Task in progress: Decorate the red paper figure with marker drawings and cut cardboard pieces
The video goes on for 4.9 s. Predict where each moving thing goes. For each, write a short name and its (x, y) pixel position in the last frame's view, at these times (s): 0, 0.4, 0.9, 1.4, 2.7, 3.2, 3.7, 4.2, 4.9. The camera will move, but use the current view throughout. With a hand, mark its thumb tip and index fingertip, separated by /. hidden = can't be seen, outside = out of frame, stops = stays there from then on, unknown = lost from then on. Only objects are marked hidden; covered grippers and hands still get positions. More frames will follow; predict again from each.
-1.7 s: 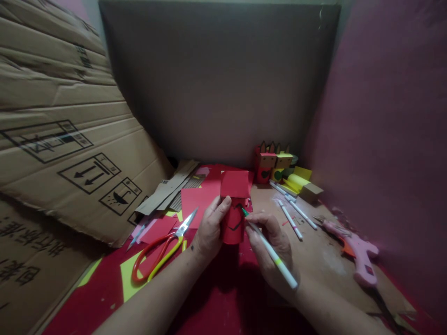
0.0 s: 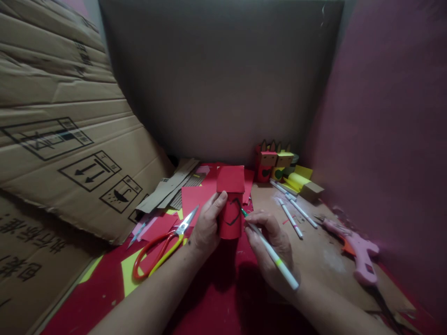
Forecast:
left hand: (226, 192)/(235, 194) (228, 193)/(237, 195) (227, 192)/(235, 196) (226, 192)/(234, 196) (228, 194)/(237, 198) (229, 196)/(237, 202) stops

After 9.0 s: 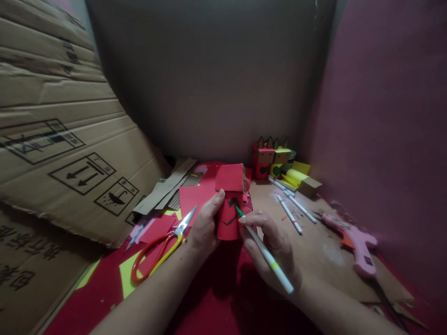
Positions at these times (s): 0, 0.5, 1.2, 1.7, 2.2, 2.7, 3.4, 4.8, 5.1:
white marker with a green tip: (264, 249) (267, 245) (266, 249) (269, 246) (270, 246) (269, 242) (268, 241) (271, 245) (268, 250)

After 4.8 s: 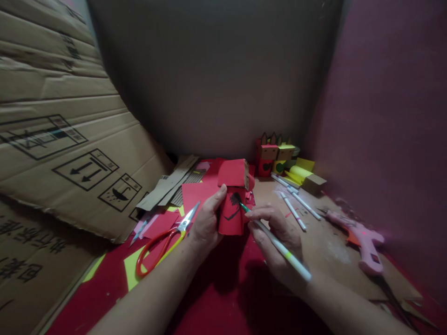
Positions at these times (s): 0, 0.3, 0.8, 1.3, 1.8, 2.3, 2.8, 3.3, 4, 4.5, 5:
white marker with a green tip: (275, 241) (273, 246) (273, 242) (272, 243) (273, 243) (273, 242) (273, 242) (273, 241) (270, 248) (269, 249) (268, 251)
right hand: (255, 227)/(248, 223) (252, 231)/(244, 227) (252, 228)/(245, 223) (251, 229)/(244, 225) (252, 230)/(244, 225) (253, 230)/(244, 225) (254, 228)/(245, 224) (253, 227)/(246, 222) (250, 234)/(242, 230) stops

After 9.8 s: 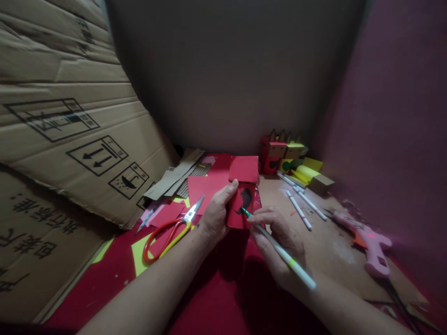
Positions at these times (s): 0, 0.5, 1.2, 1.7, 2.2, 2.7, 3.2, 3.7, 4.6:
right hand: (257, 230)/(249, 226) (257, 228)/(250, 223) stops

